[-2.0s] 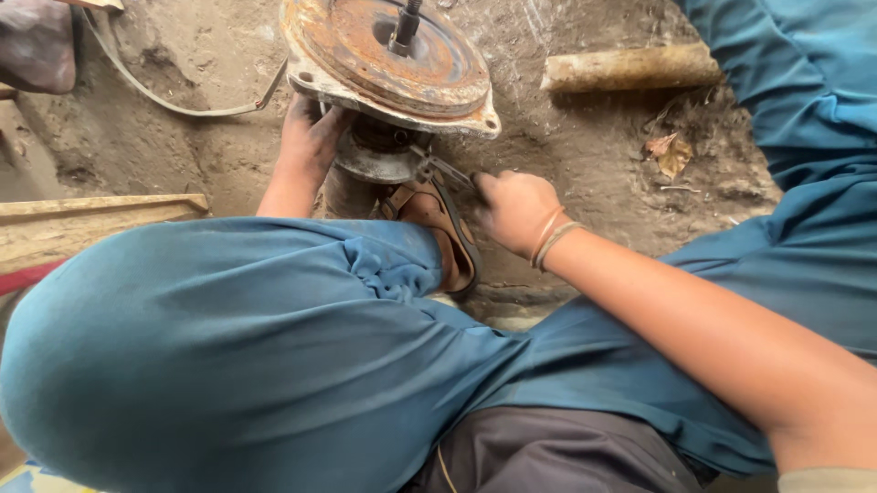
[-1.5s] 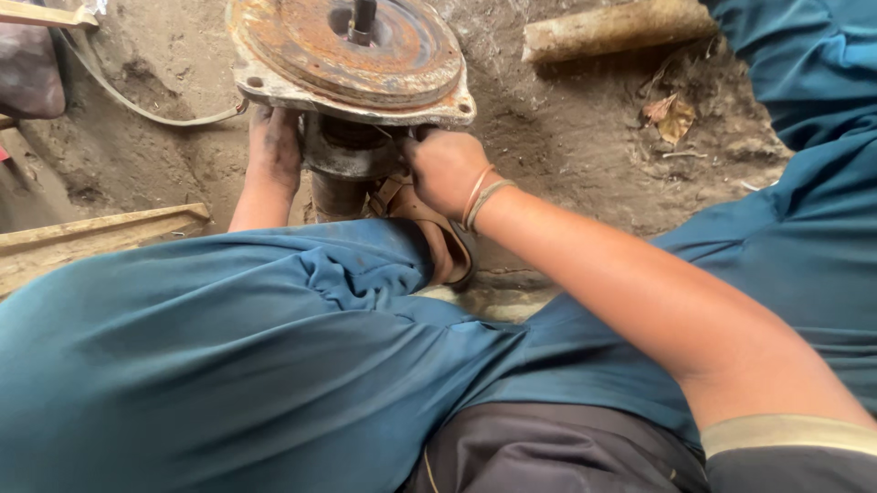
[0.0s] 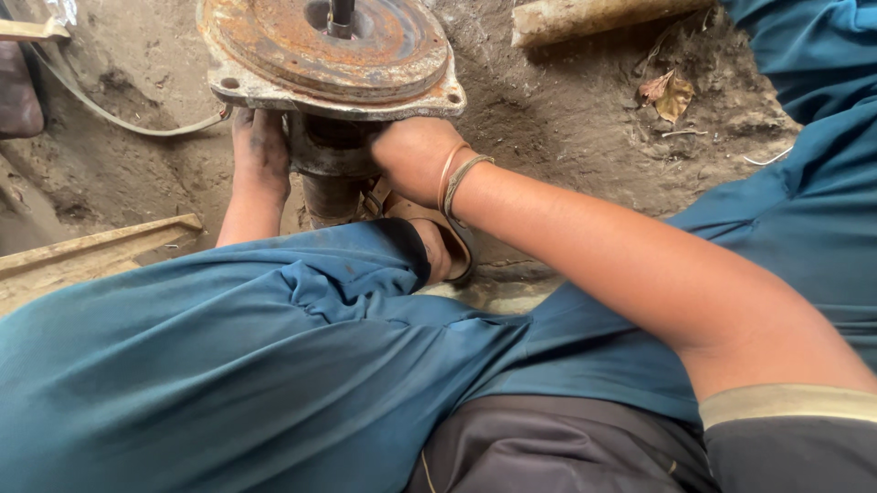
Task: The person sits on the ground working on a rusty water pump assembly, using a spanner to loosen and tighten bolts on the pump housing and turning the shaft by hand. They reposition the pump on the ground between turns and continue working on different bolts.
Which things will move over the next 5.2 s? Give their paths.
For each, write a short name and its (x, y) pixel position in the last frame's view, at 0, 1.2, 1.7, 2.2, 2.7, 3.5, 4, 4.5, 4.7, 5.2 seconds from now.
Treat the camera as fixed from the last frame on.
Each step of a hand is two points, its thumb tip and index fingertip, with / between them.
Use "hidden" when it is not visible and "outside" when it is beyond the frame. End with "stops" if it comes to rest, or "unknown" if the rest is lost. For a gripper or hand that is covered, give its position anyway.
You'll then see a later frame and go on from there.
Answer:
rusty water pump assembly: (336, 85) (366, 88) (346, 70) (345, 74) (334, 78) (344, 77) (347, 78) (343, 80) (342, 80) (336, 86)
silver metal spanner: hidden hidden (351, 154) (342, 133) (338, 138) (333, 146) hidden hidden hidden hidden
left hand: (265, 82)/(276, 71) (342, 125)/(290, 78) (303, 98)/(287, 72) (299, 93)/(286, 64) (272, 81)/(276, 63) (287, 88)/(280, 71) (299, 88)/(284, 60) (287, 87)/(286, 66) (286, 87)/(291, 71) (277, 94)/(278, 75)
right hand: (398, 165)/(397, 164) (395, 190)/(392, 176) (343, 164)/(341, 137) (368, 173)/(373, 164) (387, 166)/(382, 154) (350, 177)/(355, 172) (366, 173)/(365, 163) (387, 165)/(386, 153) (398, 166)/(388, 150) (400, 162)/(379, 148)

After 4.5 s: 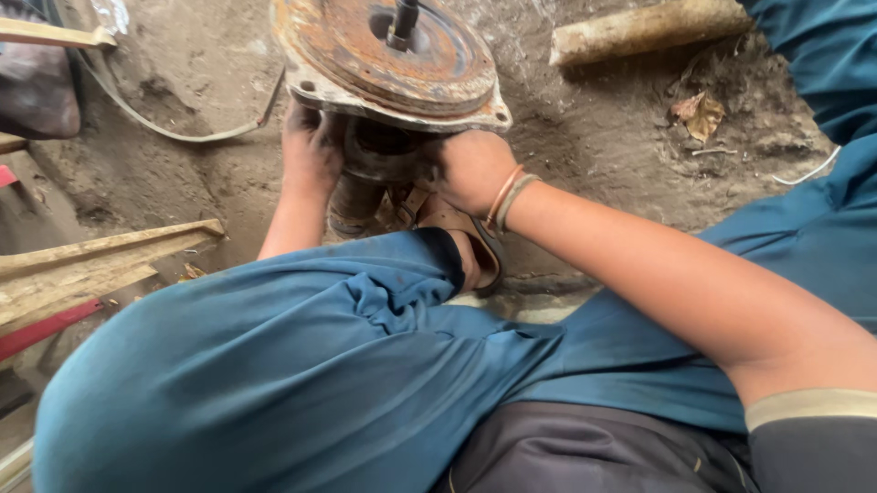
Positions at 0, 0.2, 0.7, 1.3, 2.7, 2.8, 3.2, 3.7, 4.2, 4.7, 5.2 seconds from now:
silver metal spanner: hidden hidden hidden hidden hidden hidden hidden hidden (398, 160) (443, 183) hidden
left hand: (336, 97)/(333, 77) (333, 97)/(336, 83) (323, 103)/(323, 87) (330, 101)/(330, 91) (320, 102)/(320, 88) (320, 103)/(320, 91) (335, 113)/(327, 96) (346, 103)/(335, 82) (355, 99)/(333, 73) (351, 92)/(335, 67) (349, 82)/(334, 59)
right hand: (427, 175)/(425, 164) (436, 176)/(426, 161) (438, 173)/(416, 159) (419, 176)/(405, 168) (424, 182)/(428, 181) (427, 181)/(429, 181) (433, 186)/(427, 180) (436, 187)/(435, 178) (405, 185)/(407, 179) (453, 206)/(441, 161) (435, 169)/(445, 169)

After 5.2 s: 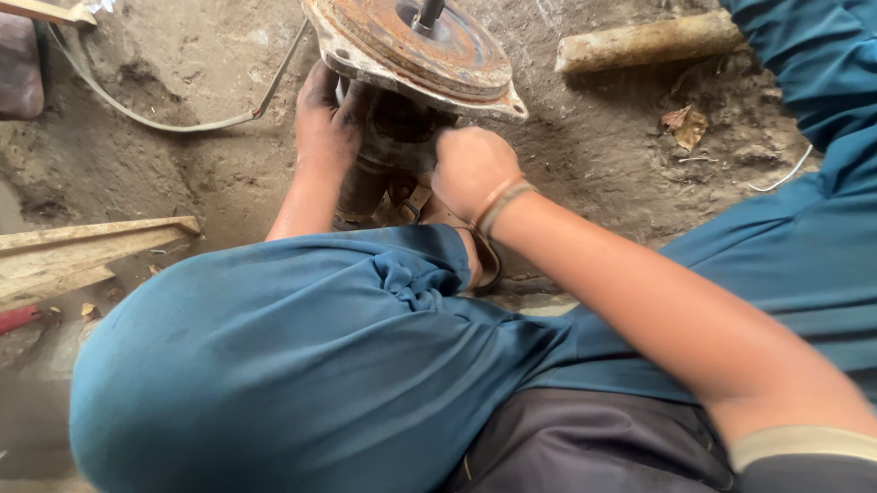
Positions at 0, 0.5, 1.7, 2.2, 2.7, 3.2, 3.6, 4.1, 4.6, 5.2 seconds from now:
rusty water pump assembly: (408, 93) (409, 79) (412, 74) (402, 62) (369, 60) (354, 59) (353, 61) (406, 98) (388, 82) (363, 75)
silver metal spanner: hidden hidden (461, 111) (607, 96) outside outside outside (474, 49) outside outside
left hand: (365, 73)/(349, 50) (368, 59)/(347, 34) (411, 69)/(365, 25) (370, 48)/(340, 12) (325, 34)/(324, 8) (364, 150)/(357, 152) (407, 121)/(410, 134) (411, 166)/(416, 186) (358, 110)/(377, 115) (373, 108)/(380, 107)
right hand: (445, 165)/(452, 166) (445, 146)/(447, 145) (476, 143)/(490, 137) (593, 162)/(578, 149) (501, 28)/outside (434, 24)/outside (443, 29)/(447, 1) (484, 118)/(504, 91) (428, 74)/(442, 24) (443, 54)/(443, 9)

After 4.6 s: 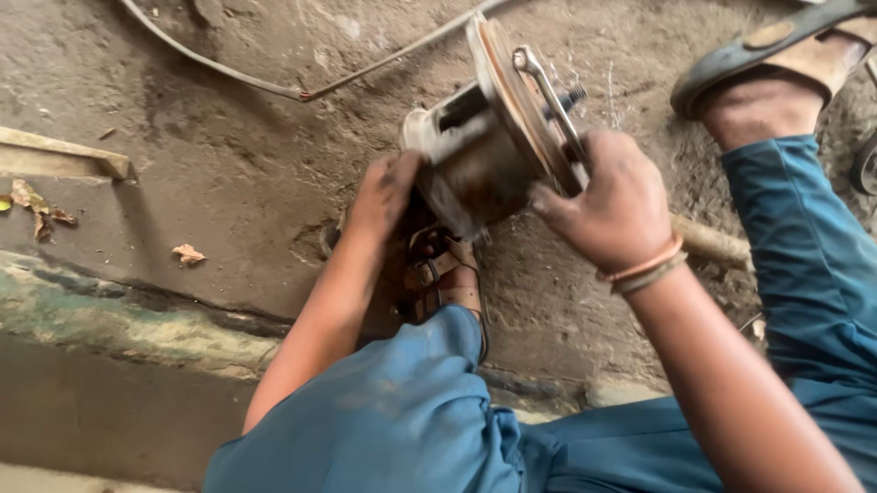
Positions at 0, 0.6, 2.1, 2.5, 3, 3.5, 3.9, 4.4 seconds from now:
rusty water pump assembly: (473, 157) (454, 139) (474, 136) (475, 122) (475, 102) (500, 101) (509, 92) (509, 80)
silver metal spanner: (558, 112) (556, 95) (544, 34) (545, 94) (546, 169) (509, 133) (518, 122) (520, 102)
left hand: (413, 156)/(424, 165) (442, 170)/(441, 167) (456, 87)/(436, 76) (476, 81)/(479, 28) (448, 70)/(443, 62) (470, 53)/(461, 41) (471, 53)/(468, 43) (480, 43)/(484, 36)
right hand: (538, 187)/(575, 159) (548, 173)/(568, 139) (525, 96)/(555, 95) (526, 9)/(533, 35) (567, 217)/(566, 189) (531, 178)/(523, 137) (542, 165)/(530, 124) (555, 144)/(543, 116)

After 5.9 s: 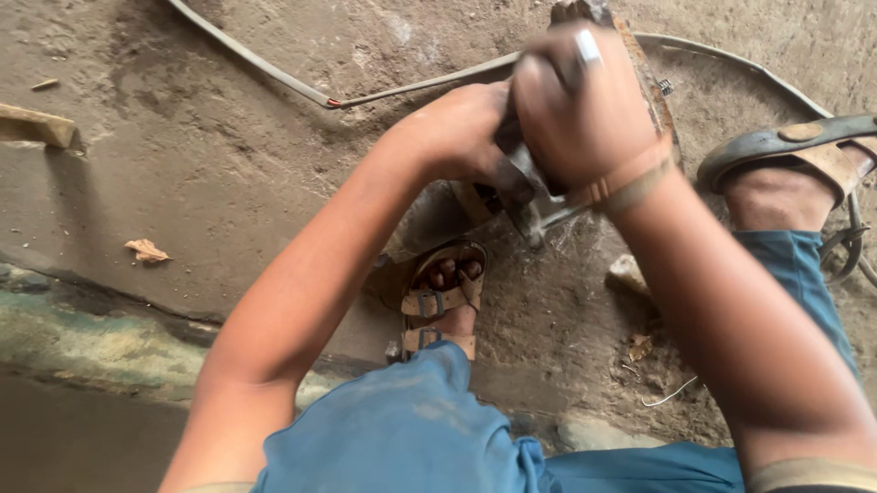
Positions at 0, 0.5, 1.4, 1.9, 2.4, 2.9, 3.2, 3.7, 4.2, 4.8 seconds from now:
rusty water pump assembly: (534, 178) (534, 163) (553, 154) (525, 175) (534, 157) (549, 162) (546, 160) (546, 159) (579, 143) (601, 131)
silver metal spanner: (581, 62) (618, 105) (606, 221) (604, 116) (622, 132) (599, 224) (601, 230) (588, 238) (615, 229) (660, 184)
left hand: (513, 193)/(530, 111) (515, 202)/(544, 86) (503, 175)/(549, 72) (509, 179)/(554, 70) (507, 182)/(549, 77) (501, 183)/(545, 77) (497, 182)/(546, 77) (504, 182)/(549, 75) (558, 115)/(574, 70) (570, 135)/(599, 54)
right hand: (543, 68)/(525, 95) (568, 110)/(565, 111) (601, 199)/(585, 189) (575, 115)/(553, 121) (593, 117)/(580, 129) (584, 204)/(576, 181) (589, 210)/(576, 191) (579, 229)/(571, 202) (596, 224)/(592, 197) (641, 160)/(624, 163)

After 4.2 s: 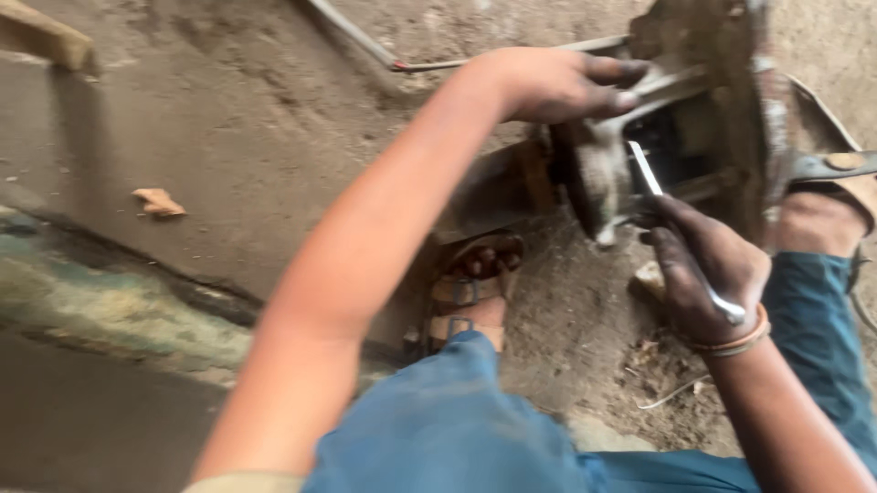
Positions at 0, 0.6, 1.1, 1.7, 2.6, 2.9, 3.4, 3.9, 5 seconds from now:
rusty water pump assembly: (644, 144) (667, 135) (637, 141) (634, 166) (641, 182) (657, 175) (655, 177) (655, 158) (653, 169)
silver metal spanner: (678, 236) (743, 196) (769, 94) (719, 242) (681, 280) (697, 262) (683, 251) (675, 229) (693, 253)
left hand: (635, 112)/(648, 68) (637, 134)/(674, 55) (614, 133)/(655, 66) (584, 176)/(621, 119) (580, 205)/(630, 141) (597, 201)/(649, 137) (596, 195)/(647, 132) stops
right hand: (658, 229)/(659, 201) (728, 169)/(704, 170) (692, 81)/(687, 92) (693, 209)/(670, 200) (660, 260)/(650, 244) (672, 244)/(662, 224) (649, 237)/(646, 226) (639, 216)/(656, 204) (669, 220)/(650, 219)

